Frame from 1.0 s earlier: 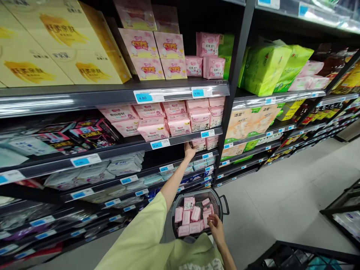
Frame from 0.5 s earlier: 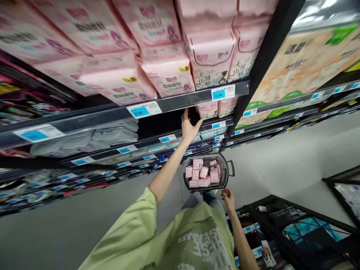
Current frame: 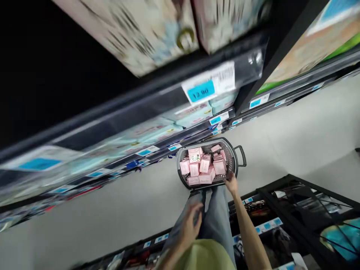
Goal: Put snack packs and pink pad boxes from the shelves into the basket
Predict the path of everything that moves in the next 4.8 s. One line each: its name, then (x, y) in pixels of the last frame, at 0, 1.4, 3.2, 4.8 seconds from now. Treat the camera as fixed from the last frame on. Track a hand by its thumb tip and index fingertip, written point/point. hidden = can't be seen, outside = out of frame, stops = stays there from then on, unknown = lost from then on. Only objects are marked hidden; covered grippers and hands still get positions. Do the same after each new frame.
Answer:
pink pad pack with floral print: (206, 178) (196, 186) (179, 205) hidden
pink pad pack with floral print: (219, 167) (219, 167) (215, 173) hidden
right hand: (223, 178)/(228, 172) (201, 201)/(202, 194) (217, 178)/(219, 172) unknown

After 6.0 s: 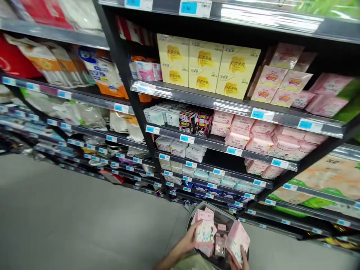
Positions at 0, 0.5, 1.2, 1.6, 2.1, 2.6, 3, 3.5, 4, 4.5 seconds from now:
pink pad pack with floral print: (204, 227) (211, 226) (233, 208) (226, 206) (239, 181) (270, 180) (265, 171) (267, 172) (272, 176) (278, 176)
pink pad pack with floral print: hidden (235, 238) (256, 223) (260, 226) (252, 249) (259, 263) outside outside outside outside
left hand: (202, 220)/(208, 217) (207, 228)/(206, 217) (223, 208)/(222, 195) (217, 203)/(221, 203) (226, 179)/(224, 169) (256, 180)/(250, 171) (254, 170)/(248, 161) (254, 175)/(251, 167) (258, 174)/(253, 159) (268, 181)/(272, 182)

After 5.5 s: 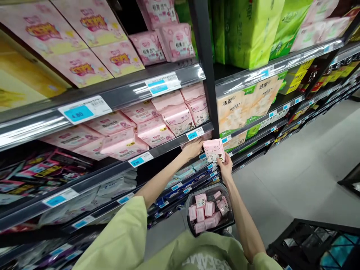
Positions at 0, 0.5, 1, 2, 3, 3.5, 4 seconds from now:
pink pad pack with floral print: (214, 151) (209, 141) (206, 142) stops
right hand: (218, 158)/(222, 152) (212, 147)/(213, 140) (211, 146)/(213, 142) (204, 146)/(205, 136) (225, 184)/(227, 178) (229, 238)/(229, 232) (223, 213)/(226, 206)

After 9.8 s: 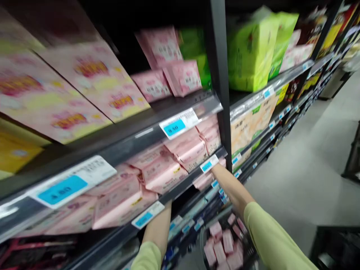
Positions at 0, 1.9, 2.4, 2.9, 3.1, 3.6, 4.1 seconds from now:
pink pad pack with yellow label: hidden (225, 236) (229, 243) outside outside outside outside

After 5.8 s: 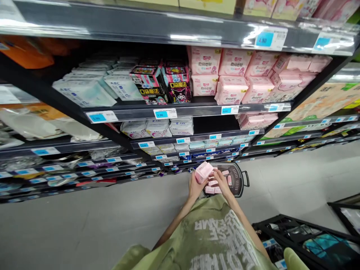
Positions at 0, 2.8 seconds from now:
pink pad pack with yellow label: (204, 172) (238, 112)
left hand: (205, 177)/(200, 172) (233, 120)/(230, 111)
right hand: (215, 173)/(214, 172) (244, 205)/(240, 209)

